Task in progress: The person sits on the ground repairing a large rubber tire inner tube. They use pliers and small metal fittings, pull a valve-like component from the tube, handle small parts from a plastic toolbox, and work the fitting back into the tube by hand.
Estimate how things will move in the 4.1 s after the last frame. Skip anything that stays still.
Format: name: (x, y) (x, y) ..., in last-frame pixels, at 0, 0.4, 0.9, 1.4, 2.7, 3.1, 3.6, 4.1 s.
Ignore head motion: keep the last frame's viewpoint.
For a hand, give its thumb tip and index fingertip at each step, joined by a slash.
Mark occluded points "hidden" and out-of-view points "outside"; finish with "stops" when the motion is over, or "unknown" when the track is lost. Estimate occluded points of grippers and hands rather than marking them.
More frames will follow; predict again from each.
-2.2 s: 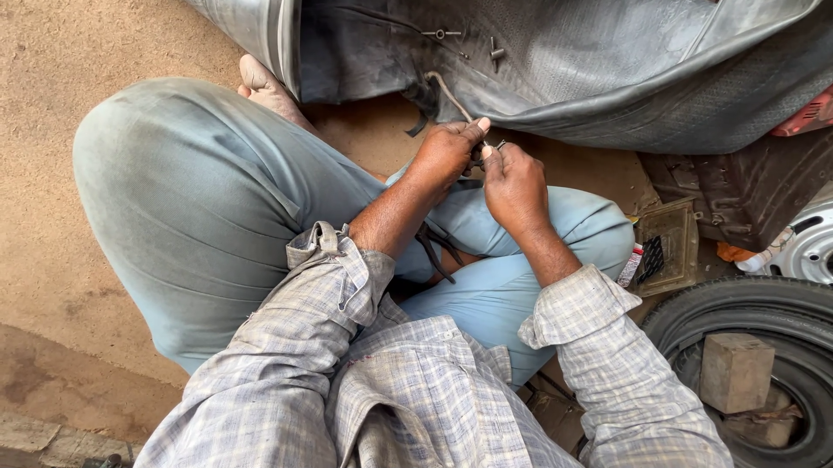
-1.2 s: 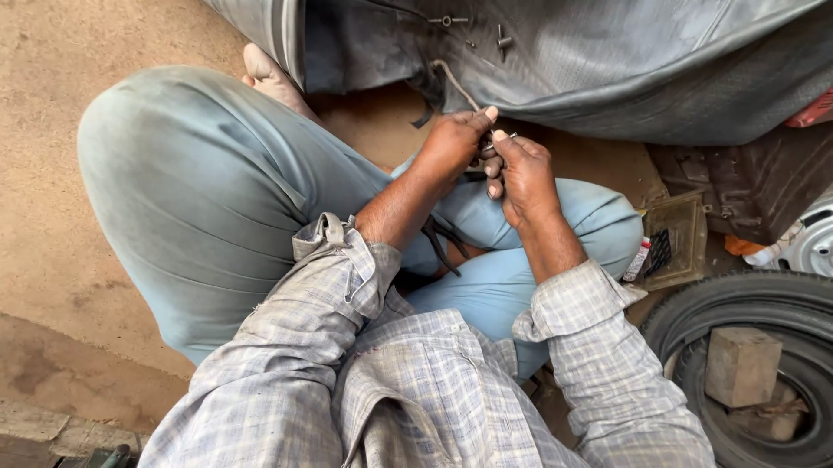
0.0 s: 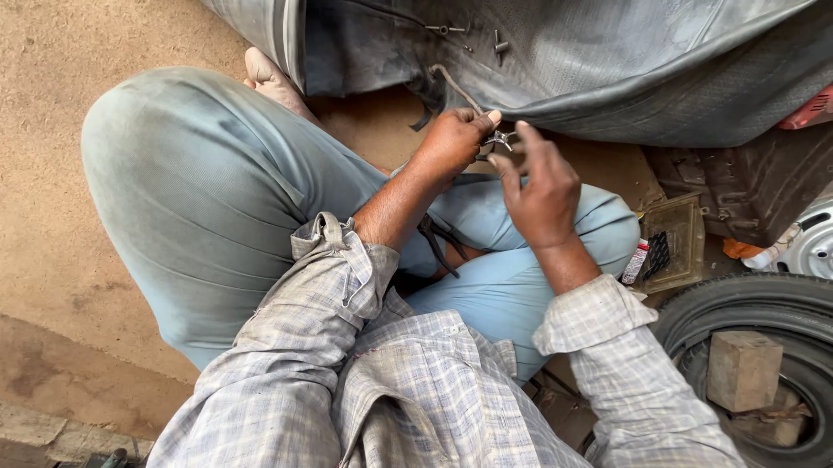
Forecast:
small cross-shaped metal valve tool: (498, 140) (495, 142) (493, 143) (492, 141) (494, 137) (492, 136) (481, 156) (502, 162)
left hand: (498, 111)/(496, 132) (495, 105)/(491, 135) (493, 108)/(492, 133) (493, 106)/(493, 132) (491, 105)/(488, 130) (489, 105)/(485, 133) (448, 54)/(458, 64) (447, 26)/(483, 47)
right hand: (498, 152)/(518, 129) (496, 150)/(507, 132) (492, 149)/(502, 133) (490, 144)/(500, 132) (492, 129)/(491, 142) (492, 135)/(491, 142) (477, 160)/(487, 166) (491, 163)/(507, 157)

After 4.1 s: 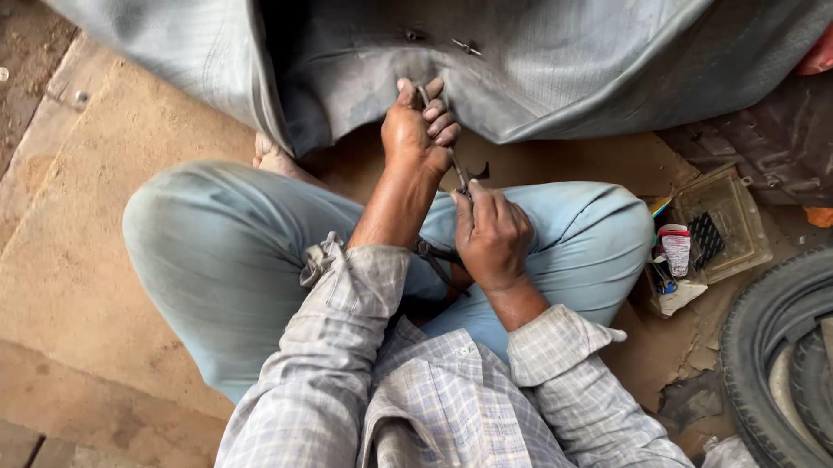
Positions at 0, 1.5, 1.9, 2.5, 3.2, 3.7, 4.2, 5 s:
large grey rubber inner tube with valve stem: (514, 58) (513, 70) (511, 70) (516, 65) (536, 64) (560, 55) (542, 43) (525, 45)
small cross-shaped metal valve tool: (466, 190) (473, 170) (471, 171) (485, 172) (528, 135) (512, 141) (492, 144) (484, 149)
left hand: (402, 78)/(440, 84) (410, 63)/(437, 78) (414, 70)/(440, 78) (428, 76)/(439, 74) (455, 130)/(450, 131) (454, 89)/(470, 76) (462, 80)/(459, 73) (426, 47)/(419, 47)
right hand: (454, 194)/(470, 184) (467, 173)/(468, 169) (462, 174)/(466, 164) (479, 178)/(477, 163) (527, 138)/(515, 127) (507, 150)/(496, 136) (486, 151)/(484, 129) (480, 156)/(475, 137)

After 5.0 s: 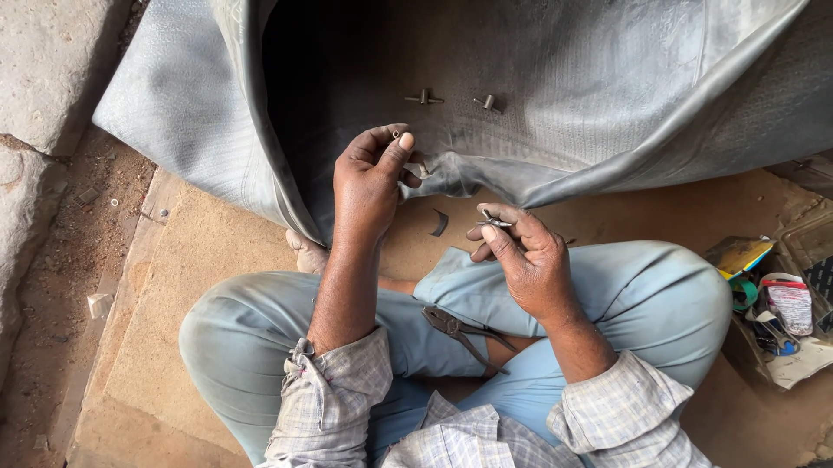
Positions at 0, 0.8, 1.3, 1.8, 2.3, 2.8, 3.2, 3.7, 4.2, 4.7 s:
large grey rubber inner tube with valve stem: (523, 101) (531, 106) (534, 107) (528, 107) (521, 102) (511, 104) (511, 96) (492, 85) (475, 78) (554, 49)
small cross-shaped metal valve tool: (493, 222) (499, 216) (503, 211) (492, 206) (476, 201) (487, 204) (482, 231) (486, 215) (484, 198) (476, 224)
left hand: (409, 135)/(409, 130) (475, 196)/(467, 182) (479, 208)/(472, 190) (479, 207)/(472, 188) (479, 206)/(478, 191) (478, 203)/(481, 189) (487, 208)/(492, 190) (500, 190)/(502, 169) (496, 192)/(496, 163) (463, 144)/(459, 143)
right hand: (488, 232)/(483, 210) (497, 226)/(497, 210) (497, 219)/(500, 201) (496, 213)/(496, 195) (484, 216)/(483, 195) (483, 216)/(494, 191) (480, 246)/(479, 199) (501, 222)/(481, 197) (503, 201)/(483, 180) (493, 229)/(473, 196)

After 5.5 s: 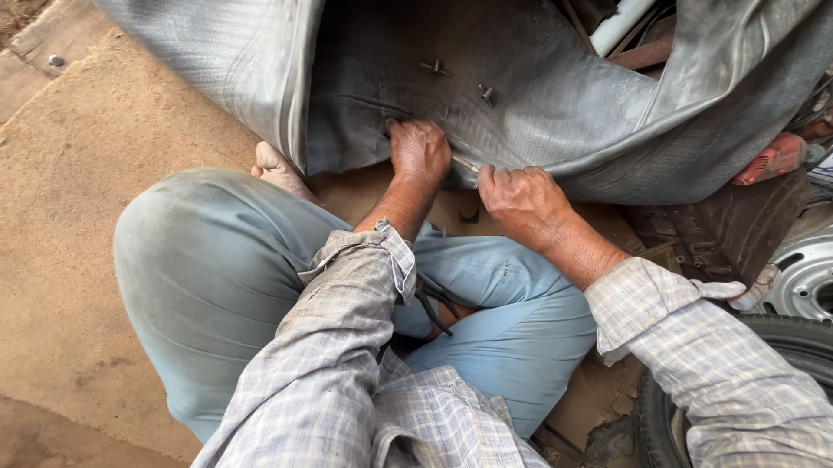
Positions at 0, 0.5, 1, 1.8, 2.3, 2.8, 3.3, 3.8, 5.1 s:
large grey rubber inner tube with valve stem: (534, 104) (533, 103) (534, 101) (536, 102) (536, 103) (538, 102) (534, 98) (529, 97) (552, 130)
small cross-shaped metal valve tool: (480, 172) (478, 173) (482, 169) (490, 180) (481, 186) (483, 183) (481, 182) (480, 172) (464, 99)
dark metal pliers: (429, 302) (429, 302) (429, 302) (429, 302) (429, 302) (429, 302) (429, 302) (429, 302) (425, 284)
left hand: (434, 138)/(419, 132) (433, 135)/(422, 131) (434, 136)/(422, 133) (437, 138)/(421, 131) (438, 137)/(423, 128) (437, 137)/(423, 130) (434, 135)/(420, 127) (433, 133)/(419, 126) (462, 115)/(462, 107)
right hand: (501, 181)/(503, 188) (480, 181)/(492, 186) (475, 170)/(485, 191) (500, 195)/(494, 158) (487, 188)/(487, 170) (478, 190)/(484, 175) (473, 181)/(476, 176) (474, 172)/(475, 176) (435, 307)/(438, 299)

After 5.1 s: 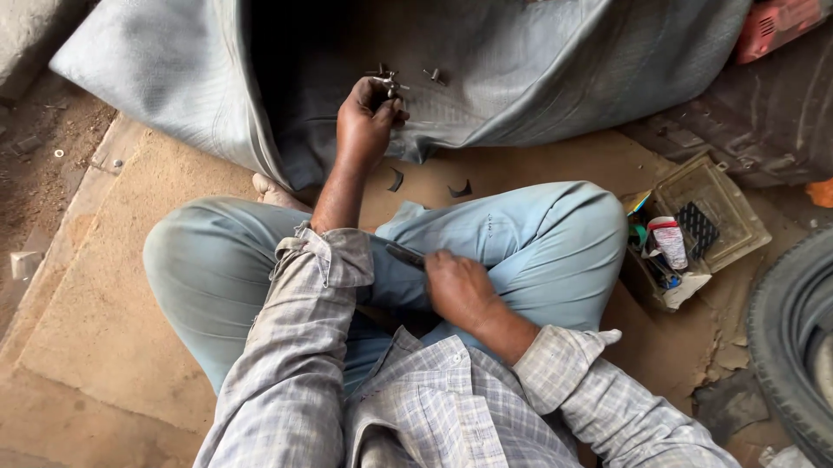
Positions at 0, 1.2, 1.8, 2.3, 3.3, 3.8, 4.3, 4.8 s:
dark metal pliers: (414, 257) (428, 113) (408, 116) (441, 93) (407, 94) (392, 85) (393, 87) (386, 96)
left hand: (397, 99)/(393, 91) (382, 68)/(390, 109) (380, 72)/(392, 110) (378, 70)/(386, 113) (377, 74)/(389, 114) stops
right hand: (434, 276)/(436, 269) (426, 149)/(438, 136) (405, 136)/(412, 120) (424, 122)/(426, 105) (405, 126)/(425, 79) (404, 122)/(404, 64) (406, 127)/(399, 67) (405, 125)/(395, 68)

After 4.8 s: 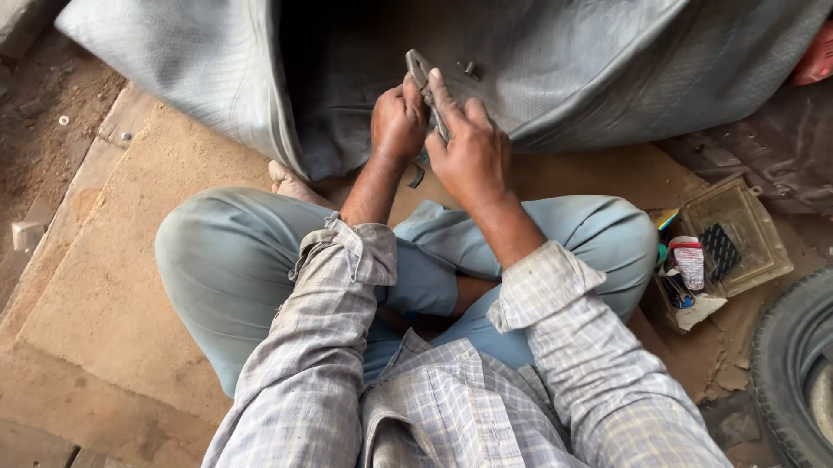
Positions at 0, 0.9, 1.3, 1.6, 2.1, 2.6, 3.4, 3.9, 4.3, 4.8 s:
large grey rubber inner tube with valve stem: (518, 72) (519, 72) (518, 74) (514, 70) (509, 63) (497, 63) stops
small cross-shaped metal valve tool: hidden hidden hidden (433, 96) (427, 107) (454, 144) (451, 176) stops
dark metal pliers: (428, 94) (428, 93) (446, 84) (461, 125) (408, 189) stops
left hand: (414, 71)/(424, 105) (410, 70)/(421, 105) (412, 73)/(420, 105) (424, 66)/(425, 109) (413, 70)/(434, 112) (444, 122)/(434, 117) (424, 132)/(417, 140) stops
right hand: (444, 126)/(443, 66) (441, 127)/(436, 65) (449, 125)/(467, 63) (449, 146)/(474, 114) (436, 108)/(448, 104) (458, 150)/(471, 151) (448, 181)/(462, 188) (448, 179)/(462, 186) stops

